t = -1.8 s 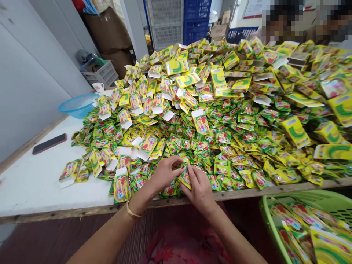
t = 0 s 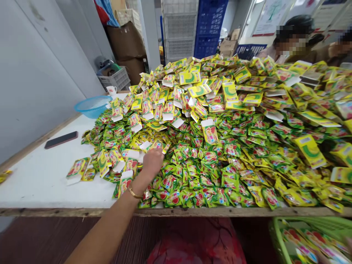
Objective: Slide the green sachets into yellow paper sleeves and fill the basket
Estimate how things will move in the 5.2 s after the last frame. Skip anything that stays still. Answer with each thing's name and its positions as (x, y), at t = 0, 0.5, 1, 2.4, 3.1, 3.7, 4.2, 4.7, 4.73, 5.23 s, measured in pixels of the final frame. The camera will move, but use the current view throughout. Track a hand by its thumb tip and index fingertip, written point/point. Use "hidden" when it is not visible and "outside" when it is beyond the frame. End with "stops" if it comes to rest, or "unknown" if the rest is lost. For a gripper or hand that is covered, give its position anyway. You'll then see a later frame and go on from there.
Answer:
yellow paper sleeve: (157, 148) (211, 190) (245, 191) hidden (240, 187) (209, 183) (196, 180) (198, 183) stops
yellow sachets: hidden hidden hidden (176, 153) (197, 177) (184, 167) (188, 169) (188, 179) (188, 179) (191, 176)
left hand: (159, 154)/(162, 154) (202, 175)/(203, 184) (229, 163)/(237, 160) (180, 159)/(177, 146) (194, 177)/(195, 169) (188, 169)/(182, 167) (190, 170)/(189, 166) (189, 173)/(192, 172) (189, 173)/(193, 173) (195, 175)/(196, 174)

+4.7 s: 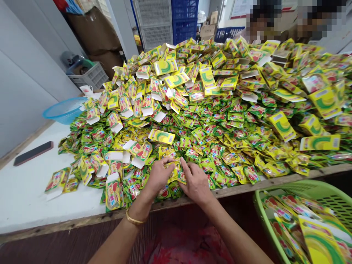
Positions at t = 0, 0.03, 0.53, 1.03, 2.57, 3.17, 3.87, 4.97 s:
yellow paper sleeve: (181, 174) (181, 174) (182, 175) (179, 177) hidden (346, 228) (346, 228) hidden
yellow paper sleeve: (162, 136) (162, 136) (162, 136) (162, 136) (162, 136) (162, 136) (162, 136) (181, 174)
yellow sachets: hidden hidden hidden hidden hidden hidden (198, 173) (153, 169)
left hand: (174, 165)/(177, 164) (174, 166)/(178, 165) (181, 166)/(182, 165) (175, 173)/(183, 167) (163, 162)/(168, 160) (170, 162)/(170, 161) (199, 176)/(202, 175) (153, 166)/(150, 169)
right hand: (178, 178)/(182, 157) (178, 178)/(182, 157) (179, 179)/(183, 158) (177, 181)/(180, 160) (311, 200)/(351, 186) (207, 162)/(211, 158) (207, 165)/(206, 167) (183, 166)/(179, 172)

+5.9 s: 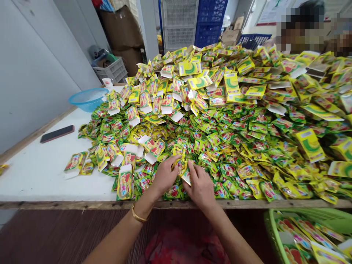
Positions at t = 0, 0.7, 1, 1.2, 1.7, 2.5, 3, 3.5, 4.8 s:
yellow paper sleeve: (186, 175) (185, 178) (185, 178) (185, 179) (184, 179) (185, 183) (229, 191) hidden hidden
yellow paper sleeve: (155, 150) (155, 150) (155, 150) (155, 150) (155, 150) (155, 150) (156, 149) (165, 149) (191, 176)
left hand: (176, 166)/(183, 159) (180, 171)/(184, 172) (183, 173)/(187, 174) (180, 170)/(182, 172) (182, 169)/(185, 173) (183, 181)/(185, 186) (157, 153)/(156, 147) (164, 153)/(164, 151) (157, 153)/(157, 154)
right hand: (185, 178)/(187, 161) (183, 182)/(184, 164) (183, 181)/(186, 164) (181, 183)/(185, 165) (181, 183)/(184, 166) (181, 185)/(184, 167) (227, 197)/(240, 179) (249, 206)/(268, 189) (191, 183)/(196, 164)

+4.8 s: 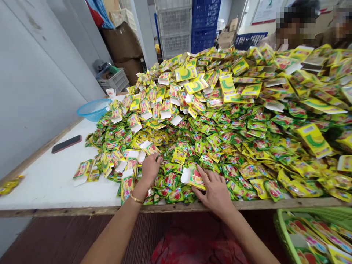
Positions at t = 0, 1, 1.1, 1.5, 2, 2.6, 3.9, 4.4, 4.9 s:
yellow paper sleeve: (194, 177) (190, 170) (189, 170) (188, 176) (188, 177) (190, 177) (192, 178) (223, 189) hidden
green sachets: hidden (175, 155) (169, 155) (179, 165) (180, 172) (183, 173) hidden hidden hidden
left hand: (159, 157)/(160, 158) (174, 153)/(172, 155) (172, 152)/(169, 155) (181, 162)/(181, 161) (181, 169)/(177, 176) (184, 169)/(188, 170) unknown
right hand: (194, 185)/(197, 166) (189, 176)/(190, 160) (189, 176)/(190, 160) (187, 180)/(187, 164) (186, 182)/(187, 165) (188, 182)/(191, 165) (184, 186)/(189, 166) (220, 194)/(227, 176) (283, 202)/(293, 185)

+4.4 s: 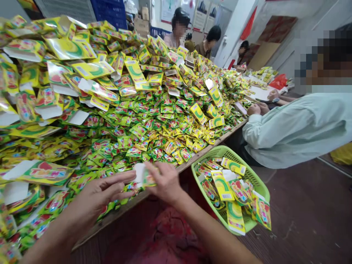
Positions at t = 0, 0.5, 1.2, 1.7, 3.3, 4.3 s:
yellow paper sleeve: (40, 173) (40, 173) (28, 171) (146, 163) (110, 181) (113, 181)
green sachets: hidden hidden hidden (128, 154) (97, 179) (103, 176)
left hand: (129, 183)/(133, 177) (89, 167)/(93, 157) (31, 172)/(33, 176) (123, 159)/(129, 151) (100, 171)/(96, 182) (108, 178)/(110, 174)
right hand: (147, 180)/(150, 161) (187, 162)/(191, 148) (94, 194)/(89, 173) (141, 168)/(150, 149) (111, 186)/(112, 164) (113, 188)/(112, 164)

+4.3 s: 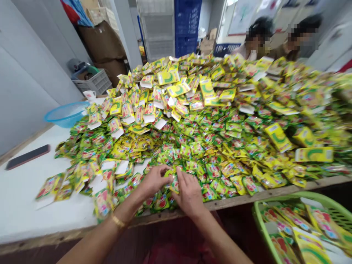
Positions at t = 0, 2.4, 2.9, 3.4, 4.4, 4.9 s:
yellow paper sleeve: (174, 182) (186, 184) hidden hidden hidden hidden
yellow paper sleeve: (102, 202) (102, 202) (102, 202) (101, 185) (187, 181) (183, 174)
left hand: (173, 179)/(173, 175) (184, 189)/(181, 186) (169, 176)/(174, 176) (111, 191)/(94, 177) (148, 166)/(150, 167) (145, 145)/(146, 151)
right hand: (172, 188)/(177, 167) (180, 193)/(189, 172) (288, 205)/(309, 187) unknown

